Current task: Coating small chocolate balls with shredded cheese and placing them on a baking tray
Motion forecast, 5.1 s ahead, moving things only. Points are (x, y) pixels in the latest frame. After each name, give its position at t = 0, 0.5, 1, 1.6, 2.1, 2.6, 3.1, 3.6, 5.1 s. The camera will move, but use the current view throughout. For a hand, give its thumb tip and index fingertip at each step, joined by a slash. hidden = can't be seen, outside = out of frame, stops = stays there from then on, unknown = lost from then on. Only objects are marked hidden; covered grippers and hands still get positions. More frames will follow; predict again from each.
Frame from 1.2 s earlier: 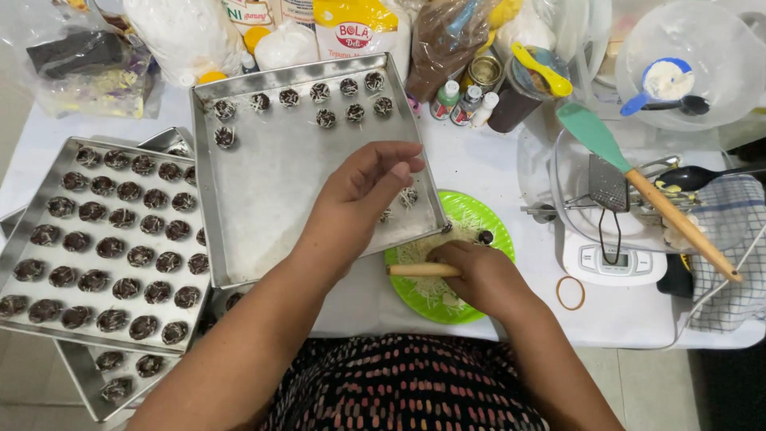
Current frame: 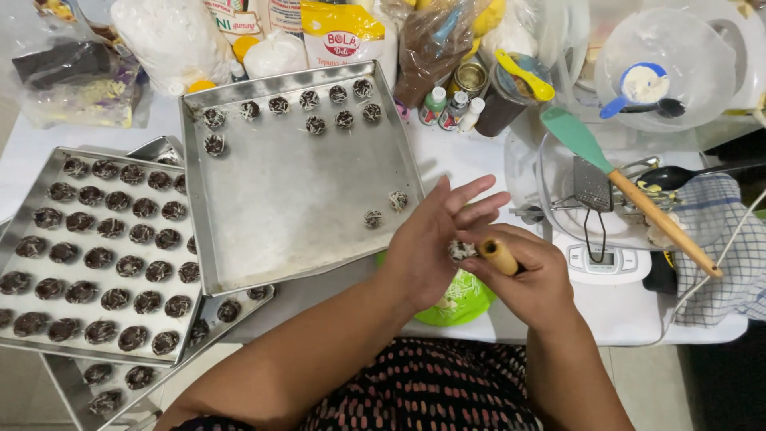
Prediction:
wooden stick: (500, 256) (476, 239) (507, 220) (624, 253) (603, 276) (595, 294) (592, 297) (589, 296) (506, 222)
cheese-coated chocolate ball: (462, 249) (446, 254) (448, 249) (445, 243) (440, 245) (441, 247) (442, 247) (443, 248) (456, 245)
left hand: (442, 181)/(491, 177) (444, 179)/(496, 172) (430, 184)/(483, 175) (437, 168)/(493, 170) (429, 169)/(488, 170) (431, 169)/(497, 172) (431, 169)/(499, 172) (432, 171)/(503, 174) (421, 162)/(499, 146)
right hand: (451, 268)/(461, 235) (443, 245)/(451, 230) (459, 237)/(464, 225) (533, 252)/(560, 230) (509, 273)/(533, 254) (483, 276)/(514, 261) (485, 274)/(500, 260) (483, 275)/(491, 262) (480, 244)/(473, 225)

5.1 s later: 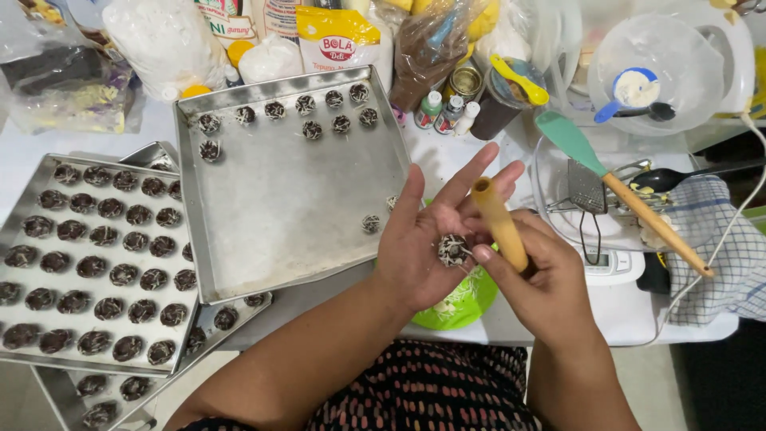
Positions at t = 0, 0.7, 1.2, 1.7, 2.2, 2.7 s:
wooden stick: (502, 226) (532, 198) (569, 193) (564, 197) stops
cheese-coated chocolate ball: (452, 250) (483, 232) (491, 236) (403, 199) (247, 147) (248, 148)
left hand: (417, 167)/(494, 151) (479, 207)/(486, 195) (485, 234)/(489, 219) (397, 192)/(406, 185) (239, 141)/(246, 140) (237, 142)/(249, 142)
right hand: (477, 249)/(469, 229) (490, 235)/(500, 209) (527, 215)/(523, 203) (526, 222)/(523, 212) stops

